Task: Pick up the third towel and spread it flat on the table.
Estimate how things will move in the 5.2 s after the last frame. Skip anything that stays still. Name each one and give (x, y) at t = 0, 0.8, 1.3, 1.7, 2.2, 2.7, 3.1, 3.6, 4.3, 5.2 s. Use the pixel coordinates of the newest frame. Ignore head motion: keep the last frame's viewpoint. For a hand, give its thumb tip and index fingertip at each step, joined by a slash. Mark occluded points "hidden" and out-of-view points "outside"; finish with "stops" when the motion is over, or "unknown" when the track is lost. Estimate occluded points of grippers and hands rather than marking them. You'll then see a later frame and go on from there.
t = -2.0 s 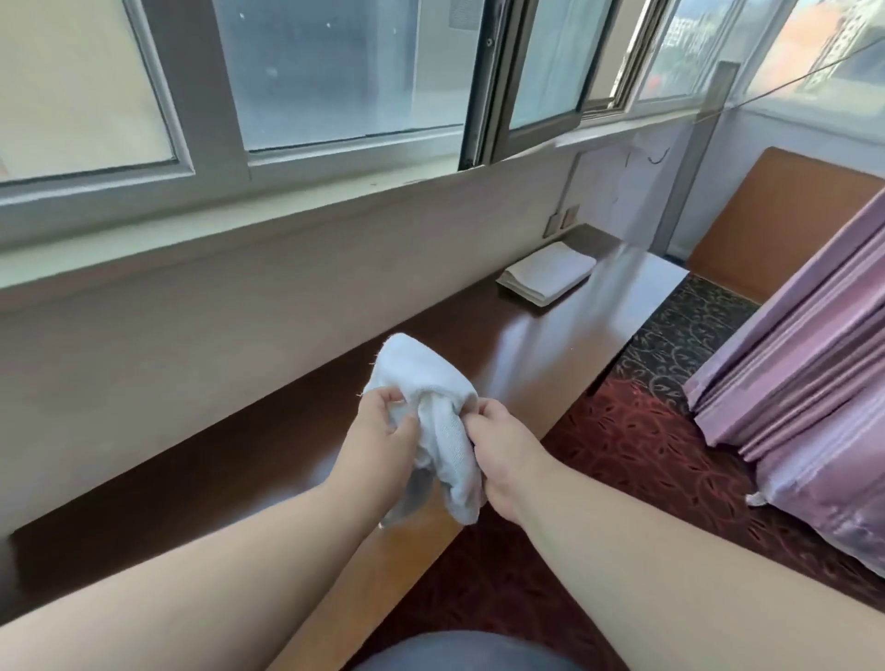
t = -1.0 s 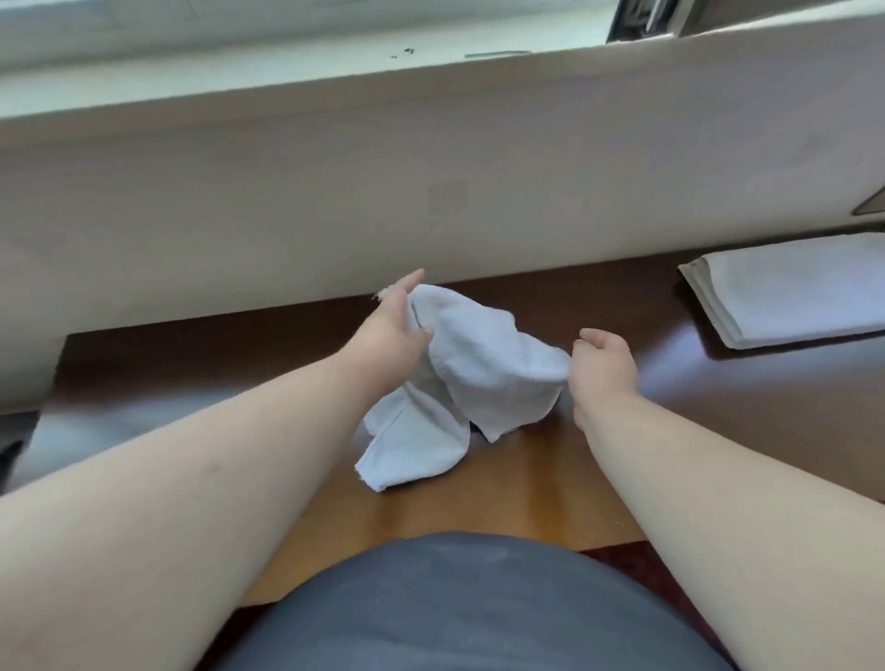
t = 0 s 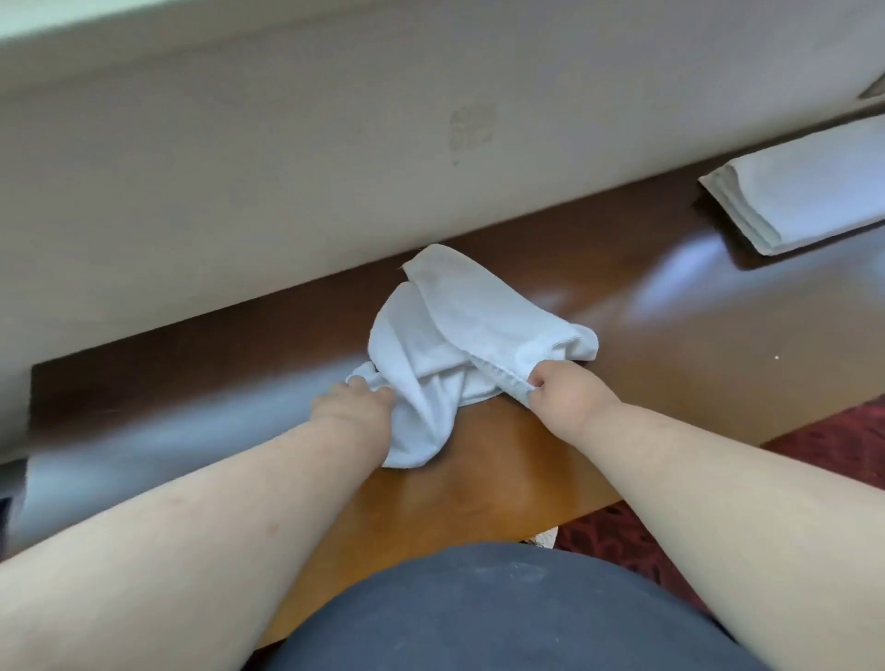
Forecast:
white towel: (456, 346) (583, 342) (623, 340) (630, 332) (566, 325) (538, 333) (515, 328) (508, 347) (477, 356) (458, 358)
left hand: (366, 439)/(381, 400) (577, 195)/(573, 201) (652, 268)/(645, 238) (664, 272)/(658, 231) (447, 340)/(450, 316) (390, 428)/(381, 412) (317, 325)/(316, 334) (321, 303)/(318, 279) (270, 301)/(272, 307) (260, 341)/(242, 326)
right hand: (543, 373)/(530, 390) (737, 351)/(719, 342) (768, 364)/(739, 351) (757, 358)/(737, 331) (648, 390)/(642, 375) (460, 452)/(469, 413) (471, 424)/(469, 404) (429, 454)/(428, 445) (337, 465)/(350, 482) (281, 508)/(283, 503)

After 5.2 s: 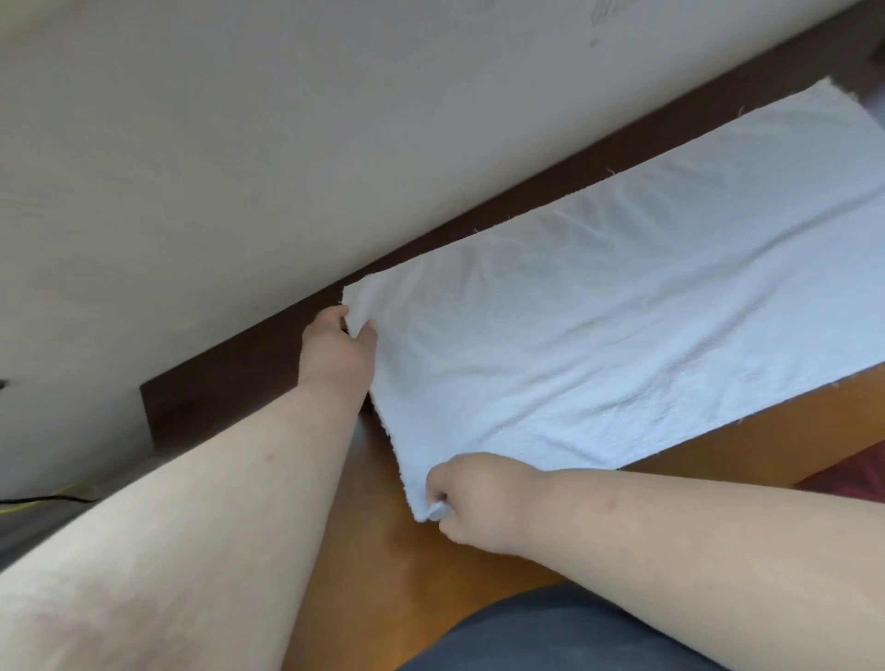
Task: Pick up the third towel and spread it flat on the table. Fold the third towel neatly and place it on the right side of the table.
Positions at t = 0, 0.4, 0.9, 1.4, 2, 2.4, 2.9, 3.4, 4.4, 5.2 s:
white towel: (615, 304) (673, 299) (793, 287) outside (851, 267) (843, 254) (846, 249) (838, 238) (728, 234) (821, 340)
left hand: (368, 322)/(342, 309) (366, 293)/(371, 270) (542, 145)/(545, 135) outside (851, 73)/(834, 68) (843, 74)/(826, 83) (866, 60)/(846, 33) (743, 278)/(667, 222) (515, 260)/(518, 264) (734, 517)/(721, 492)
right hand: (446, 507)/(441, 499) (481, 482)/(485, 478) (783, 428)/(774, 426) outside outside outside outside outside (774, 359)/(781, 351) outside

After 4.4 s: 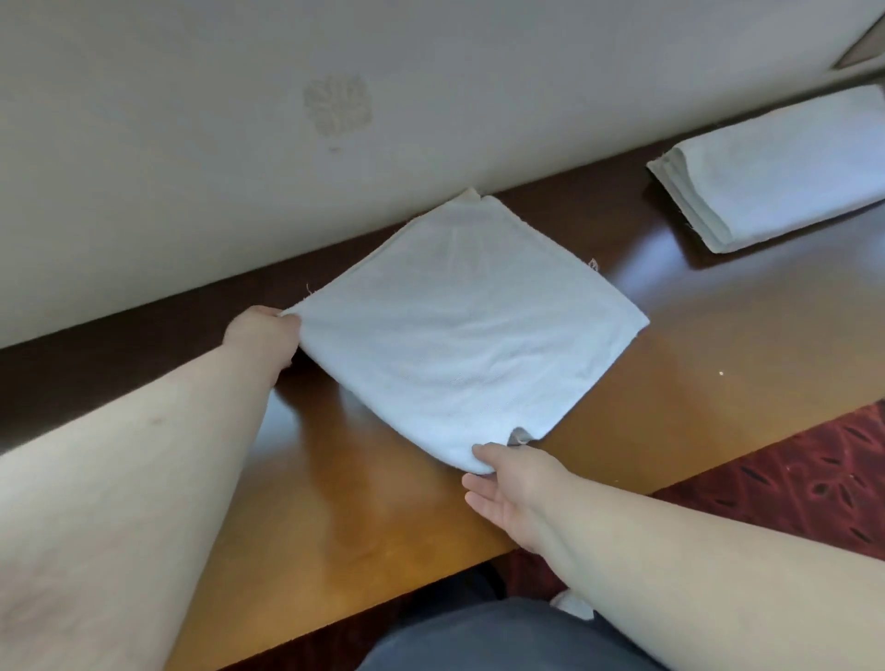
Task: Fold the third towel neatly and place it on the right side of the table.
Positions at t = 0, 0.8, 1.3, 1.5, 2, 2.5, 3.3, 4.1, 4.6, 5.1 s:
white towel: (467, 329) (500, 439) (499, 421) (480, 402) (451, 345) (449, 349) (450, 353) (437, 356) (440, 371) (451, 363)
left hand: (287, 321)/(295, 324) (409, 595)/(407, 570) (369, 535)/(370, 560) (331, 449)/(333, 455) (304, 318)/(310, 332) (335, 385)/(307, 385) (343, 381)/(330, 409) (345, 375)/(315, 385) (356, 392)/(331, 405) (312, 366)/(302, 375)
right hand: (471, 449)/(480, 443) (681, 497)/(634, 487) (654, 435)/(665, 449) (623, 343)/(632, 358) (561, 247)/(561, 244) (561, 298)/(583, 282) (551, 320)/(586, 341) (540, 343)/(562, 346) (561, 367)/(565, 363) (563, 300)/(568, 320)

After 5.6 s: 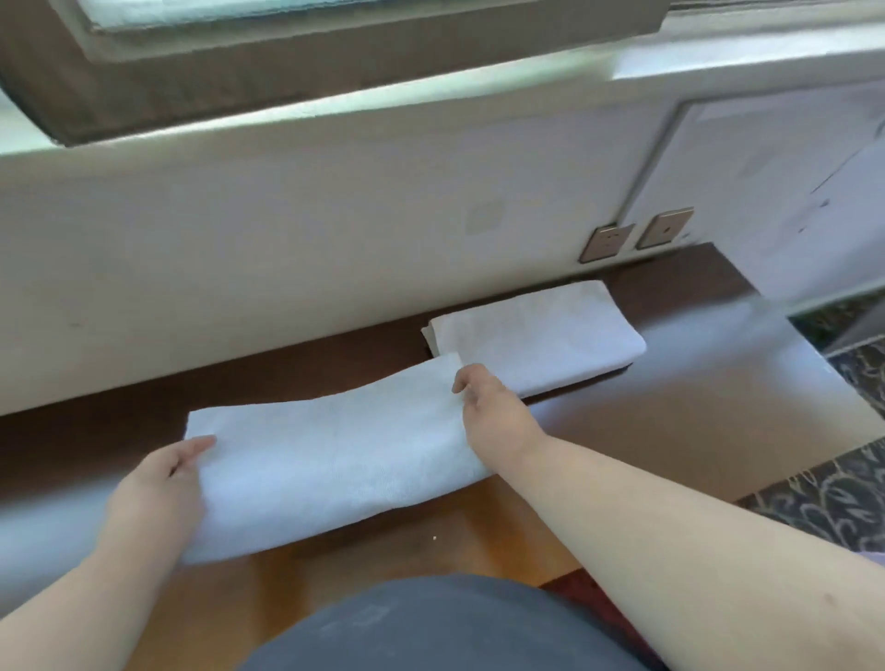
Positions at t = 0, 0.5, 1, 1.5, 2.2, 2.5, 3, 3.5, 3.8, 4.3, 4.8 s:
white towel: (335, 463) (519, 359) (533, 342) stops
left hand: (175, 461)/(209, 438) (422, 362)/(404, 340) (453, 354)/(434, 333) (457, 352)/(430, 322) (489, 396)/(490, 352) (488, 399)/(463, 357) (464, 381)/(460, 401) (467, 355)/(462, 368) (454, 322)/(446, 327) (445, 321)/(421, 306) (479, 395)/(471, 352)
right hand: (472, 396)/(455, 387) (625, 325)/(594, 297) (617, 313)/(596, 291) (616, 314)/(604, 295) (601, 364)/(577, 327) (617, 362)/(608, 326) (623, 329)/(627, 343) (622, 306)/(621, 315) (598, 286)/(600, 304) (611, 300)/(603, 293) (578, 316)/(591, 294)

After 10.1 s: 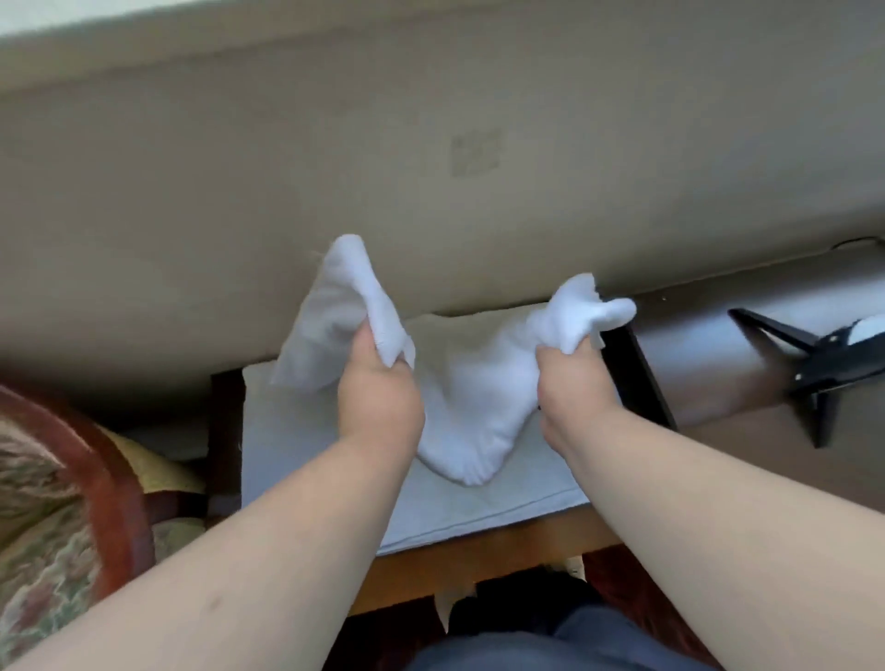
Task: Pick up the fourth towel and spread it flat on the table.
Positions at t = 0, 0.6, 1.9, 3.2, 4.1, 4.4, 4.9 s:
white towel: (463, 387) hidden hidden outside outside outside outside

